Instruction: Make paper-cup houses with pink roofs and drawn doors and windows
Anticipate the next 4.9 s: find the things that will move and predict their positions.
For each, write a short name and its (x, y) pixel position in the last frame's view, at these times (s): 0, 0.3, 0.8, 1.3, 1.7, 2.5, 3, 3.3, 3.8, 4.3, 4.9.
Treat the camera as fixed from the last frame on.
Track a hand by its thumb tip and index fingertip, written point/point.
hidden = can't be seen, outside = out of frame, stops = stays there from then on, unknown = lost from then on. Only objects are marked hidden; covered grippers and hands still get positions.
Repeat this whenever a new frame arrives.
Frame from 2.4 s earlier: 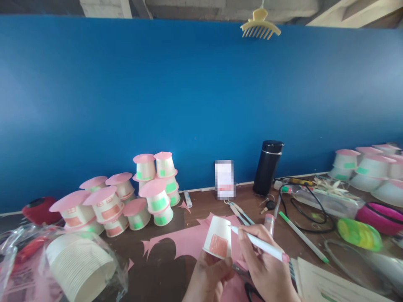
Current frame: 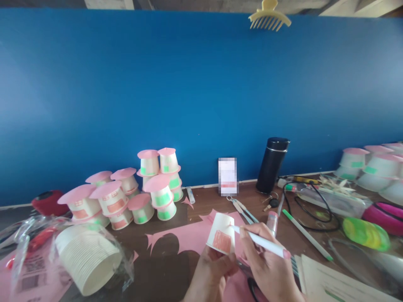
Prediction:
white marker with pink end: (261, 241) (260, 241) (258, 242) (257, 244) (269, 243) (268, 242) stops
left hand: (238, 252)/(235, 235) (237, 251)/(235, 235) (238, 251)/(235, 236) (237, 249)/(233, 231) (235, 251)/(231, 240) (239, 254)/(234, 231) (239, 254)/(234, 230) (237, 254)/(230, 230) (235, 256)/(228, 233) (231, 254)/(226, 249) (227, 251)/(224, 246)

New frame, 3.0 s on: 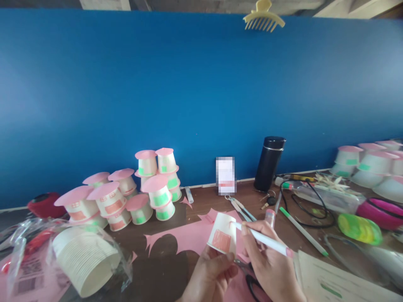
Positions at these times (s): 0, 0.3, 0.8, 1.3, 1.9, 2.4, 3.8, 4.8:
left hand: (236, 252)/(231, 228) (235, 252)/(228, 228) (233, 253)/(226, 231) (229, 251)/(224, 247) (225, 249)/(222, 244) stops
right hand: (244, 231)/(244, 236) (244, 232)/(245, 238) (244, 232)/(245, 237) (244, 231)/(245, 236) (245, 232)/(245, 235) (245, 232)/(246, 236) (243, 236)/(244, 242) (242, 239)/(243, 242)

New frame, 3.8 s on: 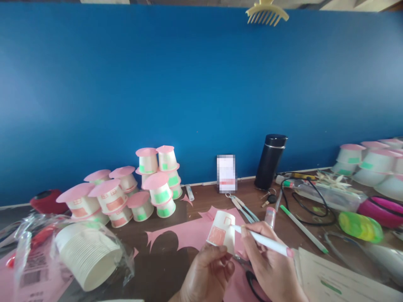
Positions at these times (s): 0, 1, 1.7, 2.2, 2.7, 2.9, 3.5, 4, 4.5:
white marker with pink end: (261, 239) (262, 241) (277, 246) (273, 248) (271, 247) (270, 246) stops
left hand: (225, 247)/(223, 241) (225, 247)/(221, 243) (226, 246)/(220, 241) (231, 250)/(226, 244) (233, 252)/(229, 235) (234, 252)/(229, 237) (231, 250)/(226, 242) (228, 248)/(223, 242) (227, 248)/(223, 242)
right hand: (244, 234)/(245, 239) (242, 236)/(243, 239) (252, 236)/(254, 236) (248, 239)/(248, 240) (246, 238)/(245, 240) (245, 237)/(245, 240) (245, 237)/(246, 241) stops

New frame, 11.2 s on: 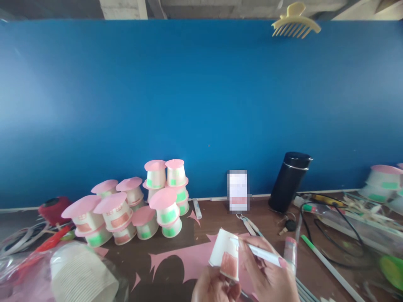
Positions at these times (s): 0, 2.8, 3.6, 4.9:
right hand: (242, 246)/(237, 247) (241, 250)/(237, 257) (246, 244)/(241, 241) (244, 245)/(240, 244)

